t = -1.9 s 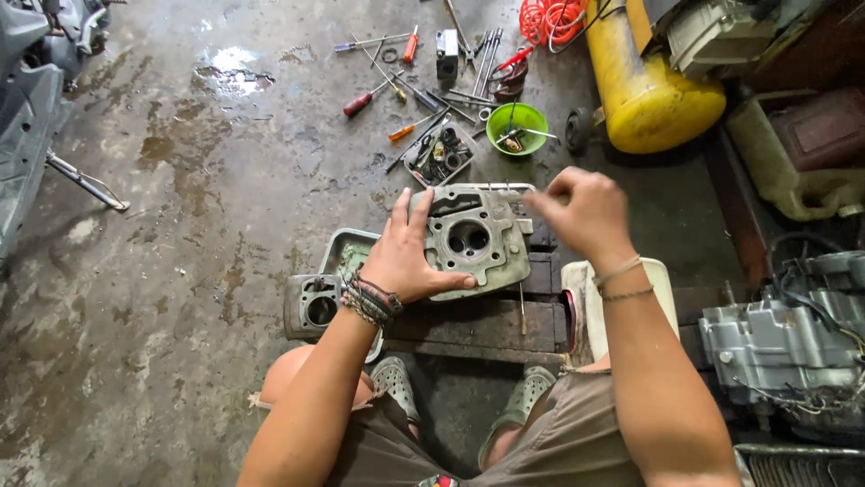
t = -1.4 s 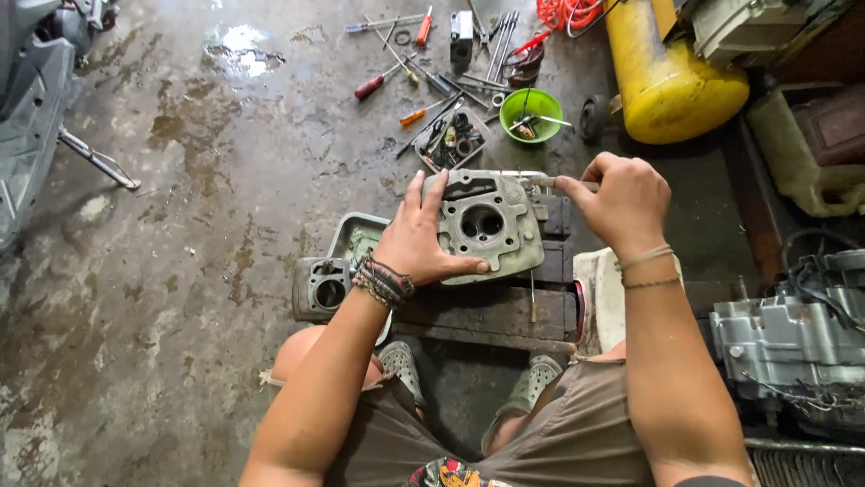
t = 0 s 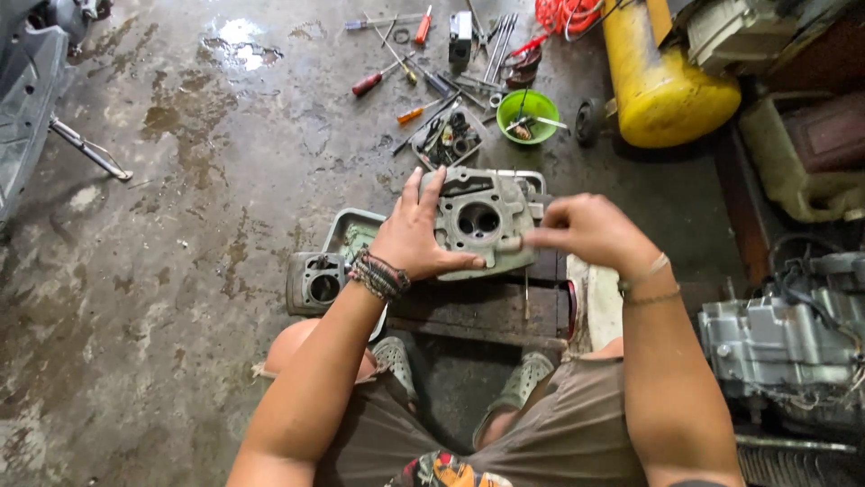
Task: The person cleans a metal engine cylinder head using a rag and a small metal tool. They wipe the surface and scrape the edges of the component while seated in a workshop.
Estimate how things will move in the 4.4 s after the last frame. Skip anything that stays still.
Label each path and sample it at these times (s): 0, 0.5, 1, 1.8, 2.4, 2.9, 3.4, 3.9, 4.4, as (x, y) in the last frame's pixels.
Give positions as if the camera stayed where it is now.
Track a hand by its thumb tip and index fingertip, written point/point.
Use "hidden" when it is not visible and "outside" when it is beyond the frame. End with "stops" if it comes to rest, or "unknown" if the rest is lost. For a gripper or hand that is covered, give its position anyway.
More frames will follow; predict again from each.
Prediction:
small flat metal scraper: (511, 243) (536, 199) (529, 195) (502, 242) (510, 236) (541, 192) (517, 246) (532, 246) (515, 210)
left hand: (487, 264)/(441, 166) (484, 268)/(441, 167) (484, 267)/(440, 167) (482, 265)/(442, 166) (484, 265)/(443, 168) (483, 266)/(444, 166) (487, 266)/(444, 167) (485, 266)/(443, 167) (449, 208)/(424, 160)
right hand: (521, 244)/(543, 240) (541, 202)/(569, 200) (542, 196)/(570, 196) (519, 239)/(540, 238) (518, 233)/(539, 229) (557, 194)/(582, 198) (525, 251)/(547, 242) (547, 244)/(573, 239) (528, 218)/(560, 211)

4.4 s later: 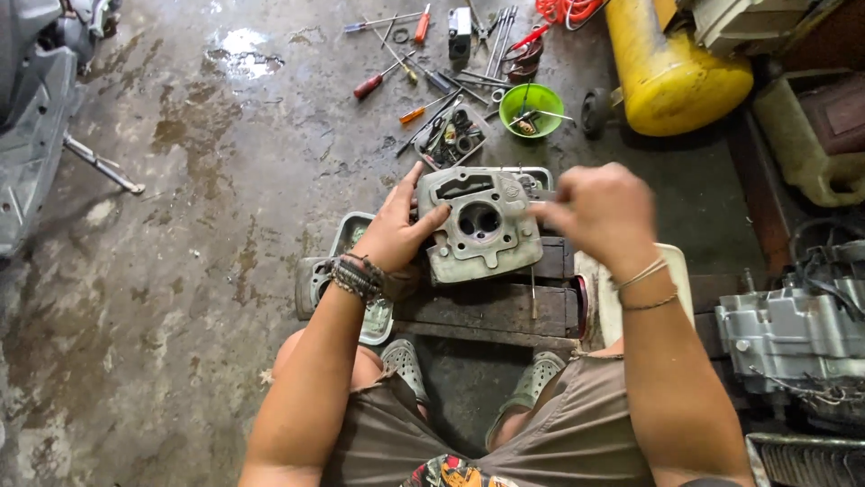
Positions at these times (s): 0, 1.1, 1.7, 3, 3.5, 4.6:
small flat metal scraper: (516, 208) (435, 244) (435, 198) (502, 143) (496, 164) (516, 162)
left hand: (448, 208)/(422, 160) (415, 227)/(428, 166) (423, 232)/(423, 167) stops
right hand: (530, 216)/(564, 207) (453, 241)/(473, 225) (452, 196)/(475, 185) (524, 151)/(540, 143) (517, 167)/(528, 157) (529, 164)/(547, 164)

